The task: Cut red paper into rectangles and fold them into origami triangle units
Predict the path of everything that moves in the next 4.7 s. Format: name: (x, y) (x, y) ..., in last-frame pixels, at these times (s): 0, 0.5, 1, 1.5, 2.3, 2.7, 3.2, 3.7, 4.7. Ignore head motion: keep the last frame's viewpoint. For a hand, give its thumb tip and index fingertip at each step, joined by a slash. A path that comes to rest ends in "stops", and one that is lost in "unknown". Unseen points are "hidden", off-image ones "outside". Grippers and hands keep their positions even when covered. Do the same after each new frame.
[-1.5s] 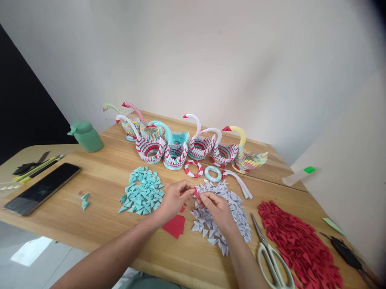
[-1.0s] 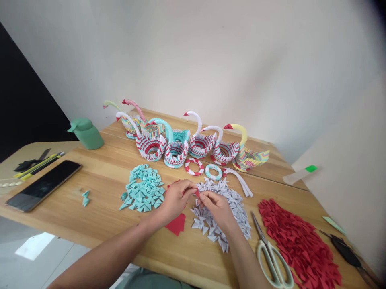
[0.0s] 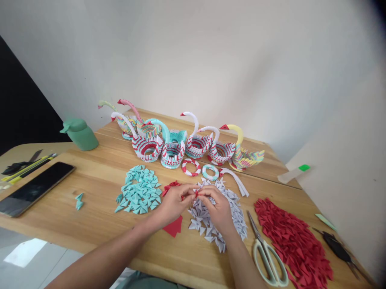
left hand: (195, 196)/(200, 190) (195, 197)/(198, 184) (196, 197)/(199, 185) (196, 198)/(202, 186) (194, 189)/(194, 177) (200, 199)/(203, 196) (197, 191)/(194, 195) (200, 193)/(196, 188) (194, 187)/(194, 182)

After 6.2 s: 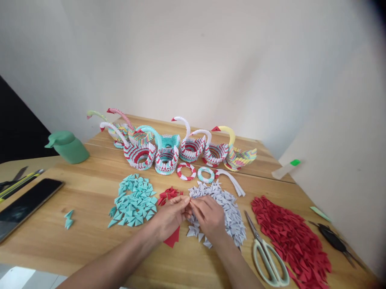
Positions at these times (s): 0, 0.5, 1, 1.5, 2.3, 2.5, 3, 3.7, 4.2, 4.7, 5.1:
scissors with cream handles: (264, 250) (264, 250) (265, 249) (220, 248) (216, 244) (216, 244) (215, 243) (211, 242) (212, 240) (210, 241) (208, 241)
left hand: (190, 199)/(190, 204) (187, 195)/(186, 195) (187, 195)/(186, 197) (189, 198)/(188, 200) (188, 195)/(188, 198) (189, 197)/(188, 200) (189, 196)/(188, 199) (191, 198)/(191, 201) (186, 192)/(185, 196) (190, 198)/(190, 202) (186, 192)/(185, 198)
right hand: (195, 205)/(188, 203) (250, 223)/(241, 217) (263, 252)/(262, 239) (223, 251)/(214, 236) (222, 250)/(214, 236) (220, 249)/(211, 236) (219, 250)/(211, 236) (218, 248)/(211, 232) (220, 248)/(212, 233) (215, 245)/(208, 232) (214, 248)/(206, 234)

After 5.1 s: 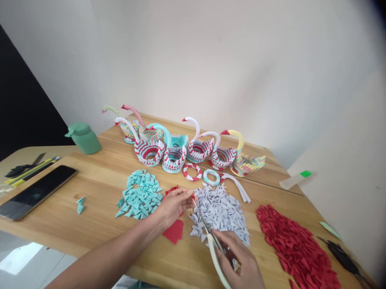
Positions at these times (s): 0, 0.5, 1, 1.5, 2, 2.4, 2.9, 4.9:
small folded red paper triangle: (193, 197) (194, 197) (197, 199) (198, 201) (191, 193) (182, 189) (181, 239) hidden
scissors with cream handles: (213, 240) (214, 240) (213, 239) (214, 237) (270, 260) (261, 252) (267, 259) (267, 259)
left hand: (193, 191)/(192, 196) (195, 192)/(193, 196) (198, 195)/(196, 199) (198, 197)/(196, 201) (191, 192)/(189, 191) (181, 186)/(179, 186) (180, 236)/(177, 234) (162, 206)/(165, 203)
right hand: (218, 249)/(210, 234) (217, 245)/(211, 232) (217, 246)/(212, 232) (218, 244)/(210, 231) (277, 278)/(271, 264) (267, 267)/(260, 255) (191, 262)/(189, 241) unknown

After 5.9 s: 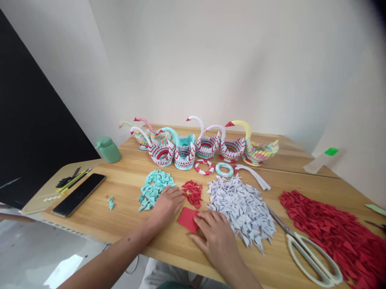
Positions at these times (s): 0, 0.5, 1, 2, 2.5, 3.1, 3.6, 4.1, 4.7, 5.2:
red paper rectangle: (188, 219) (190, 215) (197, 195) (200, 197) (199, 199) (200, 198) stops
left hand: (183, 201)/(188, 199) (193, 228)/(199, 218) (197, 193)/(196, 200) (199, 200)/(200, 186) (198, 200)/(201, 188) (201, 201)/(204, 196) (201, 199)/(198, 207) (203, 200)/(202, 203) (203, 200)/(201, 203) (203, 201)/(201, 207)
right hand: (190, 229)/(194, 220) (201, 222)/(195, 219) (218, 199)/(210, 190) (209, 198)/(207, 194) (209, 197)/(209, 199) (210, 196)/(210, 201) (206, 199)/(204, 191) (206, 197)/(207, 204) stops

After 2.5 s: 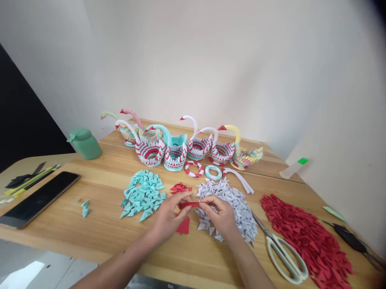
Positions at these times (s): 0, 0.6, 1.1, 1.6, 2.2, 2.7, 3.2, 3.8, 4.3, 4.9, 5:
red paper rectangle: (190, 205) (191, 204) (193, 203) (194, 204) (195, 203) (194, 203) (193, 199) (190, 197) (191, 202) (194, 205) (195, 205)
left hand: (188, 206)/(193, 193) (192, 207)/(195, 202) (192, 206)/(188, 214) (195, 207)/(193, 210) (195, 206)/(191, 210) (194, 207)/(192, 213) (190, 198)/(187, 204) (185, 193)/(184, 202) (192, 201)/(187, 208) (191, 209)/(187, 219) (192, 208)/(187, 219)
right hand: (201, 203)/(200, 205) (201, 202)/(201, 207) (197, 206)/(195, 196) (198, 203)/(198, 210) (199, 204)/(199, 211) (199, 204)/(199, 211) (198, 204)/(201, 213) (207, 200)/(205, 208) (200, 205)/(196, 199) (198, 206)/(198, 209) (199, 206)/(199, 210)

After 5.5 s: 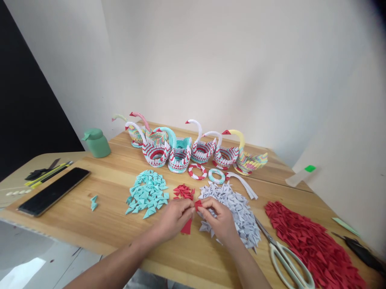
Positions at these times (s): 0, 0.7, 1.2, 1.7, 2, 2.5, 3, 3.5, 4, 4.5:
red paper rectangle: (198, 205) (198, 207) (198, 211) (198, 210) (203, 202) (201, 198) (200, 201) (199, 194) (198, 190) (195, 190)
left hand: (194, 209)/(192, 219) (196, 209)/(194, 214) (197, 214)/(195, 216) (194, 210)/(193, 215) (202, 204)/(197, 210) (200, 200)/(196, 206) (197, 202)/(196, 205) (195, 190)/(195, 193) (197, 193)/(196, 191) (198, 191)/(195, 197)
right hand: (200, 208)/(202, 213) (199, 210)/(196, 207) (203, 208)/(201, 213) (202, 207)/(201, 211) (210, 198)/(206, 204) (204, 198)/(201, 202) (204, 197)/(201, 202) (202, 190)/(199, 194) (205, 195)/(200, 187) (203, 198)/(194, 198)

